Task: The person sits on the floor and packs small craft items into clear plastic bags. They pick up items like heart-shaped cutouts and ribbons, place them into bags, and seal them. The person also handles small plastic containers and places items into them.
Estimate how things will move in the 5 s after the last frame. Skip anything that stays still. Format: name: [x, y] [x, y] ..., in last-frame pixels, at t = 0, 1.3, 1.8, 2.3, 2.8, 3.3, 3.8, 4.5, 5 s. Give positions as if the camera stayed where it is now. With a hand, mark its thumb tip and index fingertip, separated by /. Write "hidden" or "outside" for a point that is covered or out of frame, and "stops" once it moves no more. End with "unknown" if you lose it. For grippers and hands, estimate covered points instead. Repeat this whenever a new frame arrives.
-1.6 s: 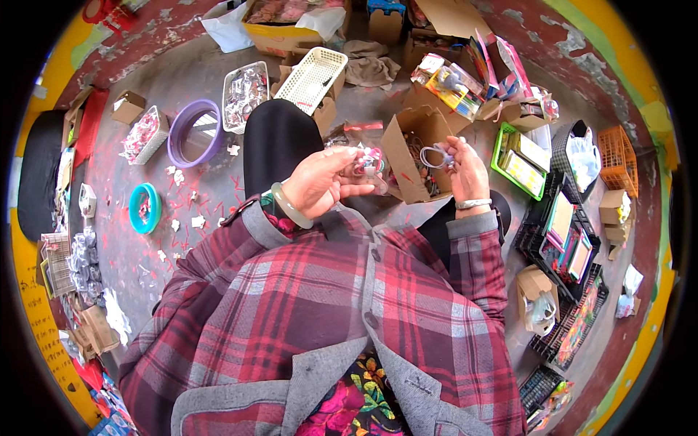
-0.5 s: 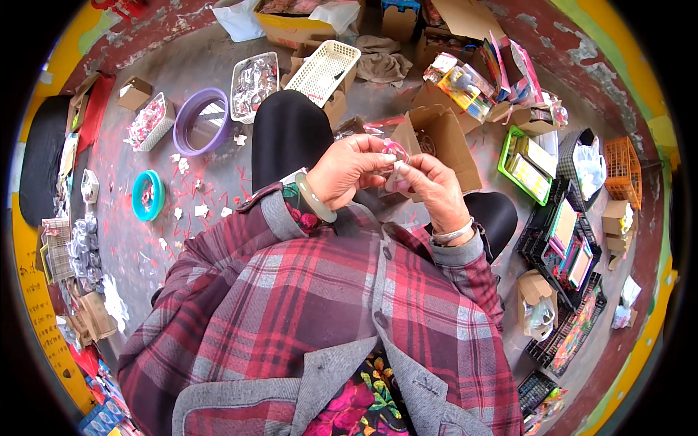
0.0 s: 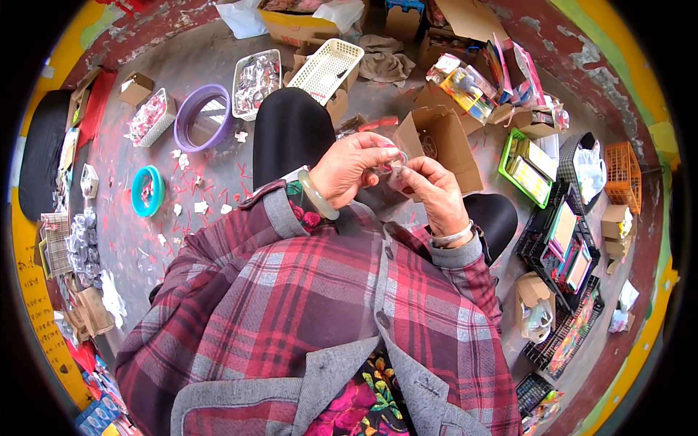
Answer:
clear bag with pink heart trinket: [393, 168] [399, 165] [393, 170] [403, 180] [401, 180] [401, 182] [401, 191] [403, 190] [406, 187]
red peel-off backing strip: [376, 124] [389, 120] [389, 126] [406, 151] [410, 147] [413, 153] [412, 155] [409, 165] [424, 171]
left hand: [390, 150]/[391, 149] [391, 144]/[402, 146] [390, 152]/[394, 152] [399, 166]/[405, 168] [390, 153]/[402, 156] [390, 153]/[403, 158] [391, 155]/[403, 162] [404, 175]/[416, 174] [404, 175]/[418, 176]
right hand: [404, 174]/[400, 173] [414, 175]/[404, 171] [406, 180]/[400, 177] [424, 168]/[418, 167] [430, 164]/[423, 166] [432, 162]/[423, 165] [435, 163]/[425, 166] [417, 173]/[417, 163] [431, 173]/[433, 170]

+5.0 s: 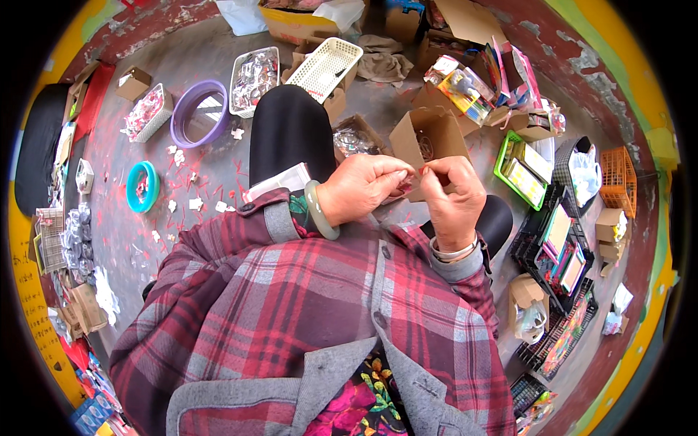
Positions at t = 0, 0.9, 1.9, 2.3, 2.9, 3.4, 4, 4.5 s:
clear bag with pink heart trinket: [404, 185] [395, 194] [393, 195] [391, 196] [395, 194] [399, 195] [401, 199] [402, 205]
red peel-off backing strip: [422, 170] [537, 230] [493, 264] [515, 236] hidden hidden hidden hidden
left hand: [402, 174]/[415, 175] [386, 152]/[399, 159] [385, 156]/[397, 162] [382, 156]/[396, 162] [390, 157]/[403, 164] [396, 160]/[410, 165] [401, 172]/[410, 173] [398, 172]/[409, 173]
right hand: [428, 172]/[431, 169] [539, 235]/[540, 232] [491, 277]/[492, 268] [528, 252]/[530, 242] [523, 245]/[519, 245] [425, 186]/[425, 167] [426, 186]/[423, 177] [431, 188]/[426, 178]

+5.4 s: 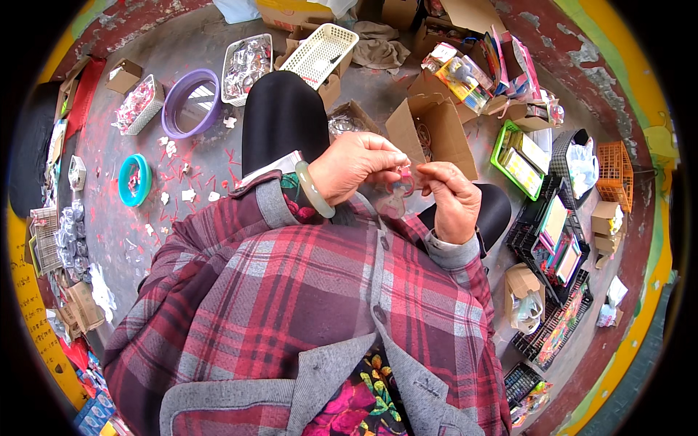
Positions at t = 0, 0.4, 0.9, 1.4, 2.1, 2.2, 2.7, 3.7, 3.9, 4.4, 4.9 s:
clear bag with pink heart trinket: [397, 190] [398, 181] [400, 182] [399, 183] [396, 181] [397, 181] [452, 157] [413, 161] [418, 160] [418, 160] [397, 155]
left hand: [399, 154]/[406, 159] [404, 155]/[410, 158] [407, 164]/[412, 169] [404, 154]/[409, 164] [387, 139]/[395, 151] [386, 139]/[394, 150] [384, 130]/[391, 142] [395, 148]/[399, 157] [402, 153]/[406, 163] [398, 150]/[402, 155] [384, 130]/[393, 134]
right hand: [432, 176]/[425, 164] [421, 167]/[421, 150] [420, 171]/[417, 170] [430, 172]/[428, 174] [435, 172]/[443, 151] [428, 179]/[436, 149] [454, 163]/[447, 155] [421, 170]/[412, 170] [425, 169]/[416, 168] [426, 169]/[415, 167] [427, 164]/[411, 166]

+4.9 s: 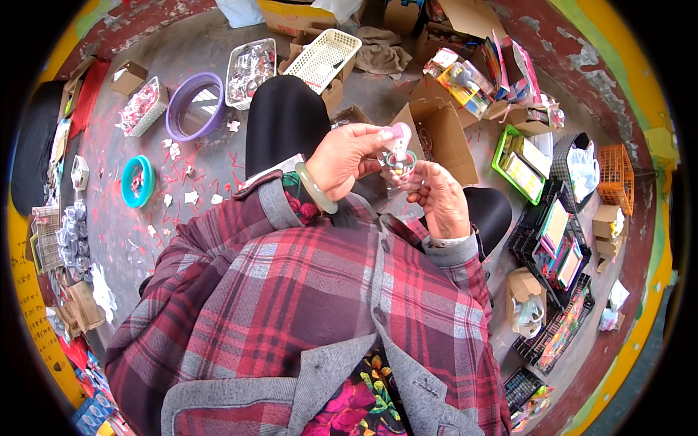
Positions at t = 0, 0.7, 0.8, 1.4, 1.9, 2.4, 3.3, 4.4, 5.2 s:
clear bag with pink heart trinket: [399, 159] [407, 160] [407, 160] [409, 167] [408, 159] [409, 145] [345, 135] stops
banded stack of clear bags: [276, 169] [276, 169] [276, 169] [276, 169] [276, 169] [276, 169] [276, 169] [274, 186] [273, 188]
left hand: [386, 134]/[395, 137] [393, 148]/[400, 151] [392, 146]/[400, 151] [395, 155]/[401, 159] [390, 145]/[398, 149] [382, 130]/[392, 130] [248, 119]/[265, 116] [254, 195]/[247, 206] [245, 199]/[243, 205]
right hand: [428, 167]/[412, 169] [436, 167]/[426, 167] [435, 167]/[425, 169] [445, 168]/[438, 165] [459, 163]/[441, 161] [441, 157]/[438, 152] [371, 142]/[368, 144] [364, 165]/[366, 175] [306, 172]/[313, 170]

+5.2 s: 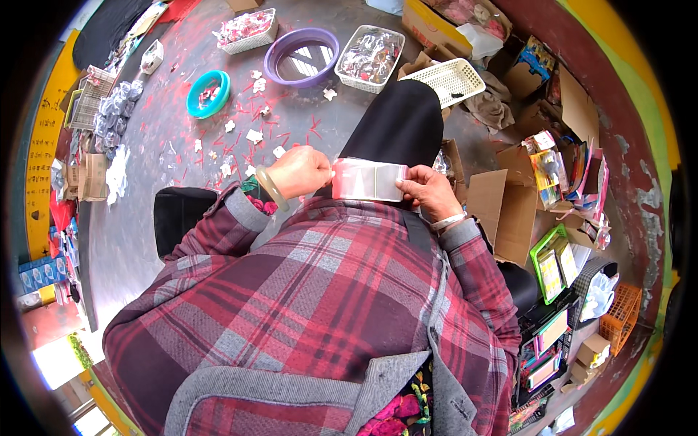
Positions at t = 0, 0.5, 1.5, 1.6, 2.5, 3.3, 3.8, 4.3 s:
empty clear bag with red strip: [368, 180] [364, 180] [363, 179] [364, 179] [364, 183] [362, 120] [433, 139] [487, 199]
banded stack of clear bags: [370, 181] [366, 181] [365, 180] [366, 180] [378, 185] [370, 182] [383, 186] hidden
left hand: [328, 173]/[322, 177] [328, 171]/[326, 176] [333, 171]/[329, 174] [336, 171]/[331, 175] [339, 169]/[338, 173] [323, 109]/[329, 112] [426, 124]/[434, 134] [489, 169]/[488, 184]
right hand: [398, 180]/[403, 182] [403, 179]/[403, 188] [401, 182]/[401, 188] [402, 182]/[402, 189] [406, 182]/[408, 188] [396, 179]/[396, 184] [465, 184]/[477, 173] [512, 199]/[506, 193]

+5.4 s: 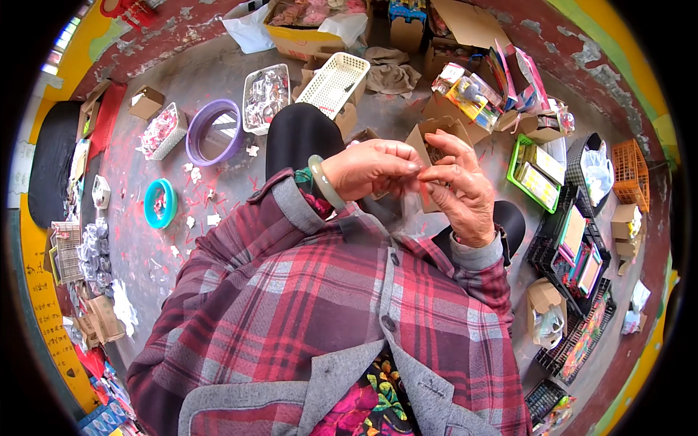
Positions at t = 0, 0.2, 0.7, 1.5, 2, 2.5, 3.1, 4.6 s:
empty clear bag with red strip: [410, 202] [421, 179] [415, 183] [409, 185] [401, 192] [406, 193] [414, 172] [416, 176]
left hand: [414, 163]/[423, 168] [413, 146]/[420, 150] [416, 179]/[419, 177] [407, 174]/[418, 174] [410, 179]/[419, 183] [408, 183]/[417, 186] [408, 170]/[424, 170] [409, 174]/[421, 165]
right hand: [429, 186]/[425, 177] [452, 168]/[453, 162] [444, 170]/[437, 174] [439, 179]/[433, 180] [426, 186]/[430, 182] [422, 188]/[425, 184] [420, 184]/[420, 173] [412, 190]/[417, 179]

